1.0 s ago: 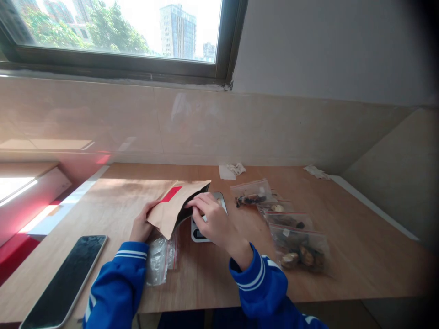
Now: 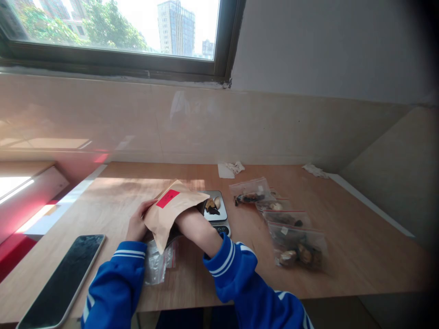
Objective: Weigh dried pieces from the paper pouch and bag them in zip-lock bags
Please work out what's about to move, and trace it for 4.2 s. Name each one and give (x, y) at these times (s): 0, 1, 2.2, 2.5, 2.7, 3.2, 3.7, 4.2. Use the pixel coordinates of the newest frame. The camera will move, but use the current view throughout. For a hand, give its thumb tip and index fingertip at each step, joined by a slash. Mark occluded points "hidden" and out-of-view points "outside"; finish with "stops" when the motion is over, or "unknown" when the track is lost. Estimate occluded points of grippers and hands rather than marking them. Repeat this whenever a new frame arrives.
brown paper pouch with red label: (171, 209) (173, 206) (167, 197) (166, 193) (163, 187) (153, 179) stops
tan dried slice with dark rim: hidden (219, 200) (202, 211) (234, 218) (243, 229) (244, 228) (221, 212) (221, 212)
left hand: (158, 213)/(156, 202) (157, 214)/(156, 202) (156, 213)/(154, 201) (157, 213)/(150, 201) (157, 210)/(147, 200) (156, 207)/(142, 197) (154, 240)/(144, 226) (162, 252)/(164, 234)

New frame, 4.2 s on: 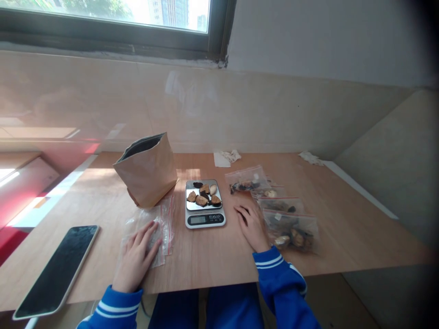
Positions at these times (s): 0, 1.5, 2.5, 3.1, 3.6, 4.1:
brown paper pouch with red label: (148, 171) (155, 177) (150, 162) stops
clear zip-lock bag: (149, 236) (149, 236) (149, 236) (160, 229) (168, 201) (169, 200)
left hand: (158, 241)/(159, 224) (149, 210)/(129, 194) (157, 242)/(158, 227) (151, 237)/(151, 233) (164, 207)/(159, 206) (160, 204)/(157, 202)
right hand: (240, 214)/(235, 206) (241, 219)/(234, 216) (249, 240)/(246, 234) (175, 231)/(184, 225) (215, 207)/(212, 197) (211, 208)/(208, 198)

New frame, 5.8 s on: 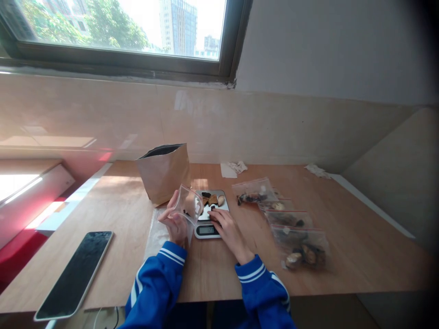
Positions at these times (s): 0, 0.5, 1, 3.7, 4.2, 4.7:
clear zip-lock bag: (185, 210) (186, 212) (186, 220) (180, 214) (178, 217) (188, 215)
tan dried slice with dark rim: (215, 215) (220, 214) (201, 205) hidden hidden hidden
bunch of dried pieces: (213, 199) (213, 199) hidden (220, 206) (175, 203) hidden
left hand: (176, 216)/(174, 211) (175, 218)/(174, 214) (179, 221)/(179, 208) (163, 215)/(163, 216) (165, 215)/(168, 209) unknown
right hand: (215, 221)/(207, 212) (221, 219)/(214, 212) (195, 209)/(190, 202) (218, 205)/(213, 201) (179, 192)/(173, 184) (193, 219)/(195, 204)

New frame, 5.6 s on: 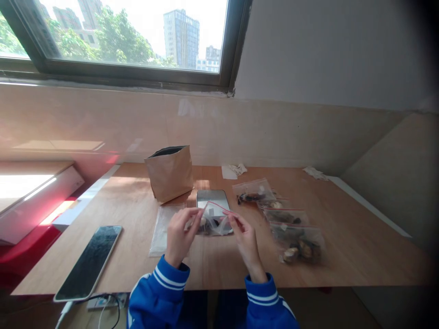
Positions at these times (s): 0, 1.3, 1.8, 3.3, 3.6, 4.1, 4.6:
clear zip-lock bag: (214, 221) (213, 235) (214, 235) (213, 237) stops
left hand: (196, 214)/(196, 213) (196, 225)/(195, 223) (196, 227)/(196, 225) (206, 232)/(206, 230) (207, 232)/(207, 233) (213, 235)/(212, 235) (213, 235)/(214, 233)
right hand: (233, 216)/(226, 212) (234, 225)/(232, 222) (234, 226)/(233, 224) (225, 232)/(221, 230) (222, 231)/(220, 232) (217, 237)/(215, 236) (218, 235)/(217, 239)

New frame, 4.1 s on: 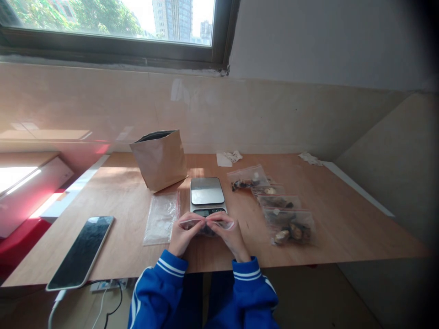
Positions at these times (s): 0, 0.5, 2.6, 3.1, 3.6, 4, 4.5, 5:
brown paper pouch with red label: (160, 160) (160, 160) (170, 184) (176, 195) (172, 190) (171, 186) (170, 176) (169, 175)
clear zip-lock bag: (206, 226) (207, 226) (252, 193) stops
left hand: (204, 222)/(205, 222) (205, 222)/(206, 220) (159, 192)/(157, 182) (158, 191)/(160, 182) (158, 193)/(159, 183) (158, 193)/(158, 183) (156, 193)/(154, 184) (155, 194)/(154, 186)
right hand: (209, 224)/(207, 223) (210, 222)/(209, 226) (182, 190)/(178, 193) unknown

